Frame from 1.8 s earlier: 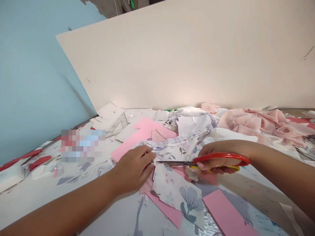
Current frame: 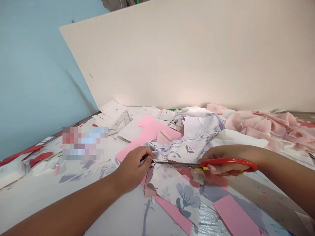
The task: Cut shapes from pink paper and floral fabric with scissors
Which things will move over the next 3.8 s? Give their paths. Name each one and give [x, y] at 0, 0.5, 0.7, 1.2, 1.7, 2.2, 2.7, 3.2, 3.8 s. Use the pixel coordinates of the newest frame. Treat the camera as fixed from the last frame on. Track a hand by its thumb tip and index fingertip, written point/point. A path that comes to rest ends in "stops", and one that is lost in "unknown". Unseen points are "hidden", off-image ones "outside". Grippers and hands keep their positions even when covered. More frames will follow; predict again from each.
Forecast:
red and yellow scissors: [204, 166] [207, 168] [205, 167] [206, 166] [202, 167] [202, 166] [203, 148] [174, 151] [175, 155]
small floral fabric piece: [176, 190] [173, 185] [172, 184] [171, 181] [168, 176] [166, 178] [170, 185] [175, 193] [174, 190]
left hand: [149, 156]/[152, 161] [147, 152]/[148, 158] [145, 155]/[147, 158] [154, 155]/[148, 165] [153, 153]/[146, 164] [150, 154]/[144, 164] [157, 161]/[154, 163] [160, 175]/[158, 168] [167, 175]/[165, 156]
right hand: [206, 170]/[221, 177] [211, 167]/[216, 187] [209, 162]/[221, 185] [213, 161]/[213, 187] [206, 164]/[213, 184] [207, 165]/[217, 182] [197, 152]/[203, 171] [167, 170]/[172, 163] [175, 176]/[177, 168]

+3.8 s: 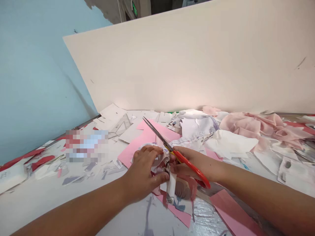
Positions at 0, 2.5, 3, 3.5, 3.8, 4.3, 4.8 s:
red and yellow scissors: [174, 153] hidden [206, 156] [198, 153] [194, 152] [192, 152] [191, 152]
left hand: [167, 173]/[165, 156] [158, 160]/[158, 163] [155, 161]/[160, 162] [148, 162]/[160, 163] [146, 163]/[159, 165] [147, 163]/[157, 165] [147, 164]/[158, 167]

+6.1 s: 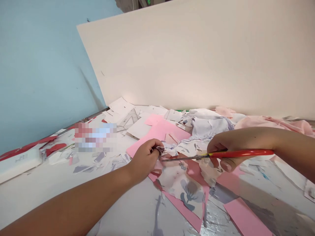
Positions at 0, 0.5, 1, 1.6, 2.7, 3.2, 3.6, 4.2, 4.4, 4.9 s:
red and yellow scissors: [212, 155] [198, 150] [209, 148] [215, 135] [219, 161] stops
small floral fabric piece: [182, 186] [188, 189] [188, 188] [192, 162] [185, 151] [190, 154] [199, 144] [201, 129] [201, 134] [195, 133]
small pink paper rectangle: [246, 219] [246, 219] [246, 219] [246, 219] hidden [267, 225] [201, 177] [191, 155] [187, 146] [184, 144]
left hand: [157, 151]/[163, 149] [167, 170]/[172, 172] [175, 166]/[177, 168] [190, 150]/[180, 131] [184, 134]/[183, 125] [185, 141]/[189, 130] [201, 141]/[202, 138] [193, 137]/[189, 124] [187, 133]/[182, 120] [186, 131]/[177, 119]
right hand: [222, 169]/[222, 167] [189, 171]/[191, 165] [204, 178]/[212, 163] [211, 154]/[218, 148] unknown

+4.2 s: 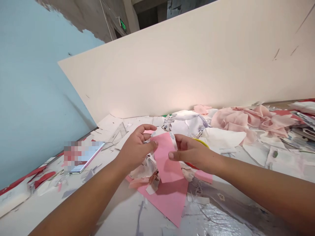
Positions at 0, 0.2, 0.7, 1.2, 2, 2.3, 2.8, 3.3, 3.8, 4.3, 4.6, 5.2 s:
small floral fabric piece: [163, 133] [166, 137] [164, 137] [161, 136] [164, 136] [164, 136] [164, 138] [165, 138] [164, 139] stops
small pink paper rectangle: [167, 156] [163, 149] [163, 147] [164, 145] [166, 144] [167, 144] [167, 145] [167, 146] [168, 147] stops
left hand: [157, 141]/[155, 130] [154, 138]/[151, 128] [154, 137]/[148, 128] [155, 140]/[150, 130] [157, 144]/[154, 136] [158, 144]/[154, 140] [158, 147]/[157, 143] [158, 150]/[158, 142] [158, 147]/[157, 141] [157, 149]/[154, 139] [157, 149]/[156, 139] [157, 151]/[152, 138]
right hand: [169, 152]/[170, 145] [168, 151]/[173, 150] [172, 148]/[172, 140] [173, 142]/[175, 140] [176, 137]/[181, 139] [175, 137]/[180, 139] [176, 139]/[179, 140] [174, 141]/[178, 139] [175, 142]/[178, 139] [175, 144]/[176, 143] stops

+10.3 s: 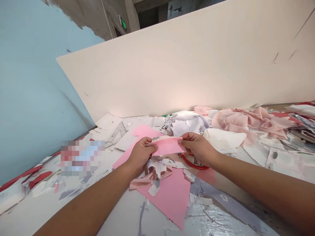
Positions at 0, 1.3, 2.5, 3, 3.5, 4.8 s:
red and yellow scissors: [188, 158] [188, 158] [218, 143] [286, 200] outside [224, 215]
small floral fabric piece: [166, 138] [172, 138] [167, 140] [177, 128] [162, 131] [157, 137]
small pink paper rectangle: [169, 146] [169, 153] [160, 148] [167, 139] [152, 150] [151, 153]
left hand: [158, 147]/[152, 143] [171, 151]/[167, 156] [165, 149]/[158, 149] [169, 147]/[164, 145] [159, 159]/[154, 154] [155, 158]/[152, 158]
right hand: [179, 140]/[183, 141] [171, 145]/[185, 151] [212, 152]/[226, 154] [240, 194]/[238, 189] [238, 224]/[232, 217] [205, 215]/[220, 215]

